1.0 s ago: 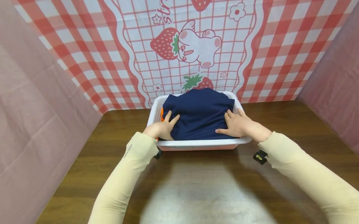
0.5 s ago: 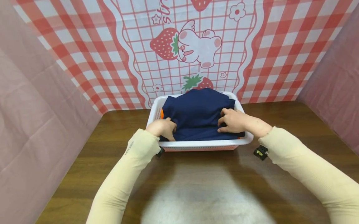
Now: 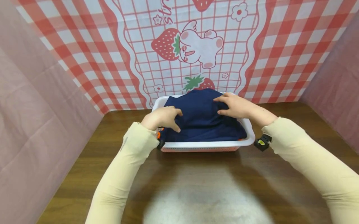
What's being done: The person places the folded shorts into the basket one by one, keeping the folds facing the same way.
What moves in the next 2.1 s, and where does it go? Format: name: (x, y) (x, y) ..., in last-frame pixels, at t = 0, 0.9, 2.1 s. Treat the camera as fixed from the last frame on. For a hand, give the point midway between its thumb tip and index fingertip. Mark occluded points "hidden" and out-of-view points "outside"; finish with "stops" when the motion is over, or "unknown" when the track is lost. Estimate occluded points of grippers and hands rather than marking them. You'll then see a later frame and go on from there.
left hand: (185, 124) (193, 107) (186, 120)
right hand: (219, 108) (209, 104) (220, 114)

